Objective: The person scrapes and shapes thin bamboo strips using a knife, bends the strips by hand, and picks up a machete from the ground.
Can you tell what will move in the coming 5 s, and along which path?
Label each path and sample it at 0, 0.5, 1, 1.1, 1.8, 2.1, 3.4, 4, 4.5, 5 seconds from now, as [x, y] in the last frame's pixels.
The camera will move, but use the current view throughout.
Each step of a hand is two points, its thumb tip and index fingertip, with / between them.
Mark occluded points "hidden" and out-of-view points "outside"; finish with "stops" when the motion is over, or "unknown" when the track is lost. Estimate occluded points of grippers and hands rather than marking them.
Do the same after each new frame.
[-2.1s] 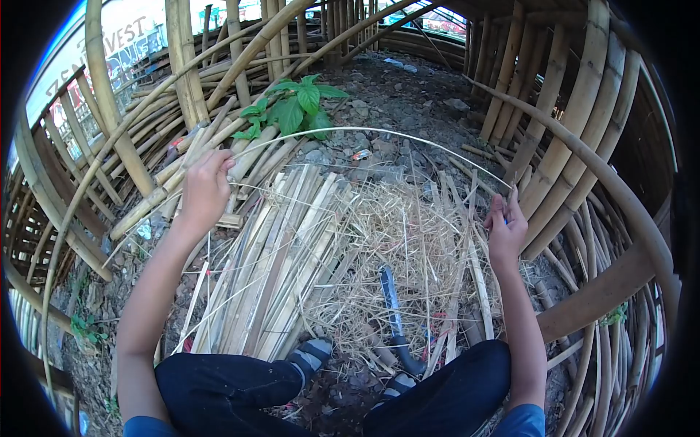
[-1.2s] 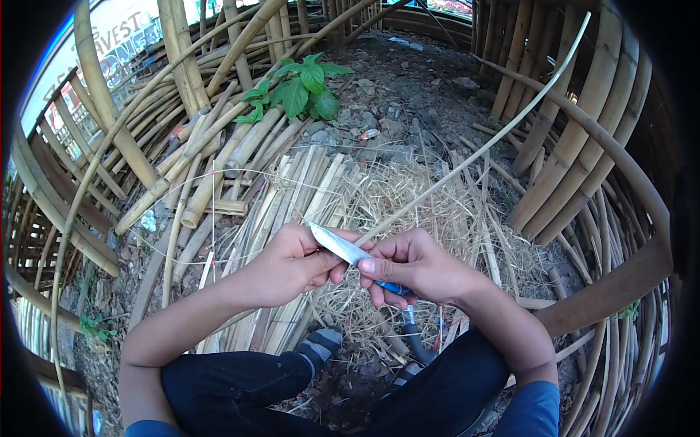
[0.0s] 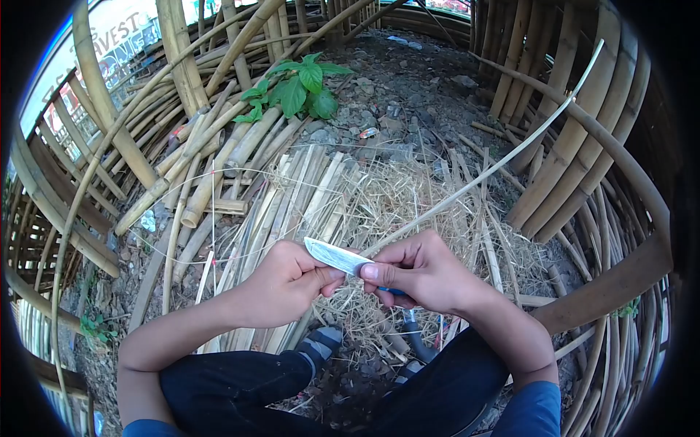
thin bamboo strip: [416, 222] [417, 223] [416, 222] [417, 219] [410, 204] [407, 201] [416, 215] [395, 220] stops
small knife with blue handle: [359, 265] [362, 264] [366, 263] [370, 261] [395, 242] [403, 239] [401, 240] [438, 213] [443, 209] [460, 198]
left hand: [340, 271]/[359, 264] [337, 271]/[340, 287] [337, 273]/[345, 279] [336, 271]/[343, 278] [327, 263]/[348, 249] [317, 263]/[340, 250] [313, 276]/[340, 265] [302, 274]/[329, 265] [299, 276]/[325, 270] [291, 279]/[314, 270]
right hand: [362, 268]/[369, 289] [365, 265]/[371, 287] [368, 265]/[373, 284] [371, 264]/[376, 283] [397, 245]/[399, 263] [404, 241]/[407, 260] [402, 241]/[405, 262] [438, 213]/[436, 235] [443, 209]/[442, 232] [462, 197]/[459, 220]

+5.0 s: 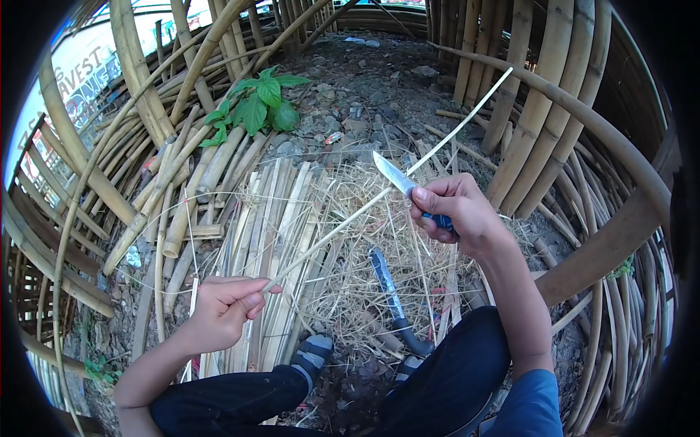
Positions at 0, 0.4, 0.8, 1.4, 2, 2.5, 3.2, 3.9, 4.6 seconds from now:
thin bamboo strip: [350, 220] [356, 220] [351, 236] [341, 214] [350, 211] [348, 205] [355, 207] [342, 213] [338, 212]
small knife with blue handle: [410, 190] [432, 174] [380, 196] [440, 164] [337, 249] [344, 236] [347, 238] [388, 194] [393, 188]
left hand: [257, 295]/[277, 284] [257, 298]/[276, 292] [303, 290]/[318, 287] [295, 267]/[308, 266] [303, 273]/[311, 264] [304, 269]/[314, 259] [302, 275]/[311, 265] [295, 274]/[304, 263] [289, 270]/[298, 261]
right hand: [412, 189]/[414, 213] [432, 164]/[418, 180] [383, 188]/[371, 210] [444, 150]/[428, 165] [322, 261]/[356, 255] [330, 246]/[365, 244] [338, 247]/[368, 244] [380, 199]/[405, 210] [388, 189]/[411, 203]

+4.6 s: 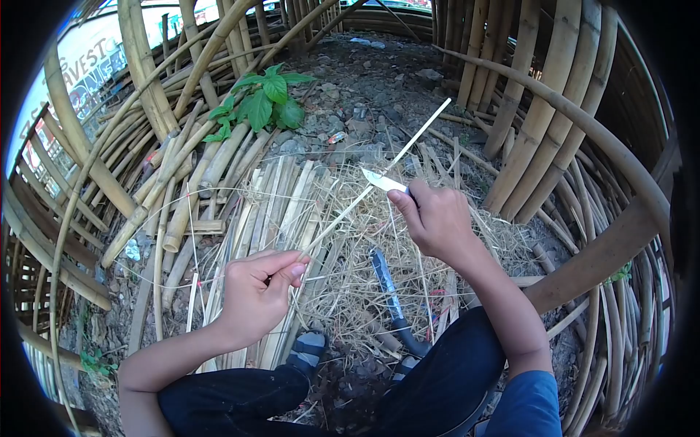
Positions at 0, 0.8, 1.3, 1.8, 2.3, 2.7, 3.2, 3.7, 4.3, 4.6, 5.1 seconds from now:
thin bamboo strip: [348, 210] [353, 209] [337, 208] [338, 210] [337, 213] [329, 205] [318, 203] [320, 194] [333, 238] stops
small knife with blue handle: [400, 189] [411, 179] [469, 157] [404, 193] [403, 199] [425, 185] [443, 175] [411, 195] [377, 227] [387, 217] [392, 219]
left hand: [297, 266]/[306, 258] [282, 273]/[290, 265] [266, 271]/[273, 266] [257, 269]/[267, 259] [241, 266]/[257, 255] [230, 268]/[245, 254] [219, 267]/[234, 252] [244, 261]/[252, 257] [268, 281]/[279, 285] stops
right hand: [397, 190]/[417, 204] [422, 177]/[419, 193] [466, 154]/[456, 175] [401, 197]/[401, 216] [405, 199]/[408, 222] [426, 184]/[427, 205] [444, 173]/[445, 191] [414, 193]/[412, 217] [378, 227]/[382, 252] [389, 217]/[393, 241] [393, 215]/[396, 238]

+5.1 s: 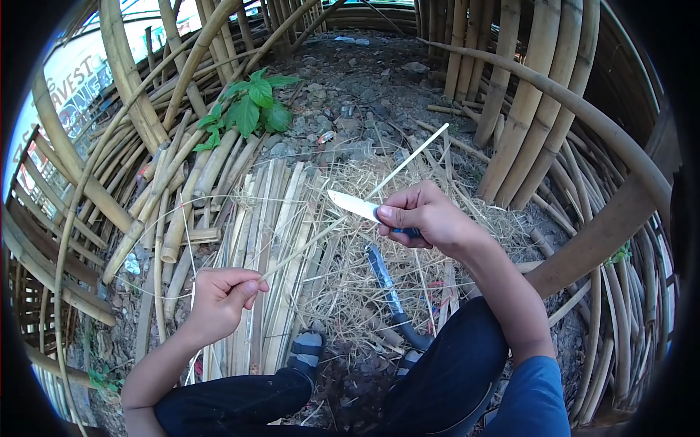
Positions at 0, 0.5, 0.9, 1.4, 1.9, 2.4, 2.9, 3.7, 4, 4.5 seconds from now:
thin bamboo strip: [317, 237] [322, 233] [321, 246] [317, 240] [310, 229] [307, 241] [312, 227] [309, 237] [308, 230] [306, 217]
small knife with blue handle: [375, 213] [417, 176] [364, 228] [364, 226] [382, 206] [356, 232] [389, 196] [376, 219] [394, 197] [440, 159]
left hand: [255, 283]/[265, 286] [244, 290]/[253, 294] [253, 286]/[263, 292] [250, 287]/[259, 291] [232, 282]/[245, 281] [235, 284]/[250, 278] [226, 285]/[242, 279] [227, 287]/[243, 281] [224, 285]/[238, 282] [226, 276]/[236, 270]
right hand: [376, 209]/[382, 232] [417, 175]/[422, 199] [365, 222]/[373, 246] [366, 224]/[375, 249] [384, 203]/[390, 228] [358, 226]/[368, 250] [388, 196]/[393, 221] [375, 215]/[382, 239] [394, 198]/[399, 220] [442, 142]/[427, 163]

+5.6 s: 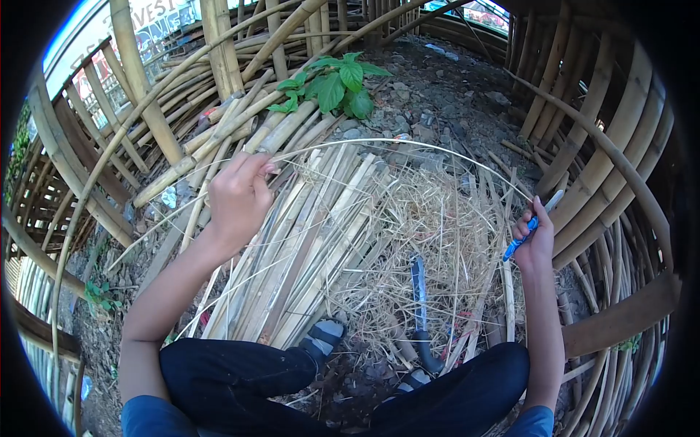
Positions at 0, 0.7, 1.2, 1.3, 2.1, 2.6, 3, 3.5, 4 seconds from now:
thin bamboo strip: [366, 140] [360, 99] [362, 51] [364, 47] [384, 118] [405, 166] [458, 230] [463, 233] [457, 219]
small knife with blue handle: [535, 222] [504, 227] [493, 222] [492, 221] [542, 214] [549, 220] [403, 255] [413, 259] [428, 255]
left hand: [260, 169]/[269, 162] [239, 122]/[250, 111] [230, 97]/[236, 88] [229, 95]/[236, 86] [254, 128]/[258, 122] [324, 198]/[326, 192] [374, 258]/[386, 251] [372, 262]/[392, 255] [361, 249]/[378, 239]
right hand: [539, 198]/[532, 202] [510, 202]/[500, 212] [482, 214]/[500, 190] [478, 219]/[502, 189] [558, 195]/[544, 200] [560, 201]/[543, 206] [405, 259]/[400, 288] [418, 260]/[413, 288] [432, 255]/[428, 281]

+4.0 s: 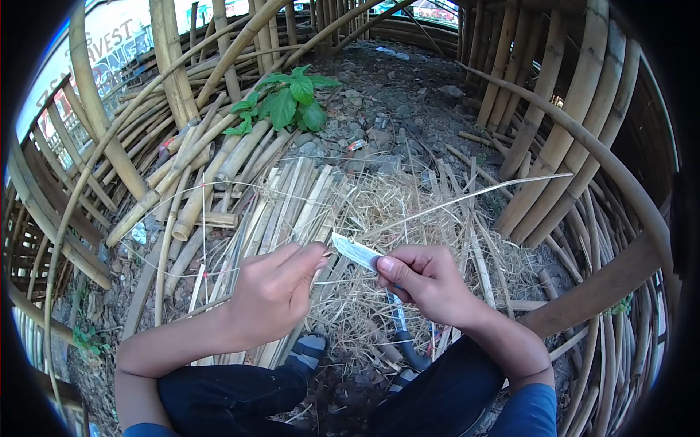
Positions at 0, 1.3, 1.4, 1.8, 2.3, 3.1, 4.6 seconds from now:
thin bamboo strip: [399, 222] [381, 212] [375, 223] [385, 218] [374, 173] [396, 211] [384, 205]
small knife with blue handle: [376, 261] [447, 204] [403, 231] [428, 218] [501, 194] [431, 210] [451, 205]
left hand: [308, 265]/[322, 253] [280, 262]/[289, 253] [287, 264]/[298, 256] [279, 265]/[286, 263] [243, 254]/[249, 256] [316, 254]/[327, 238] [280, 256]/[293, 246]
right hand: [379, 261]/[382, 286] [451, 201]/[440, 229] [415, 222]/[410, 253] [433, 212]/[430, 245] [504, 180]/[486, 198] [441, 212]/[422, 228] [463, 195]/[453, 214]

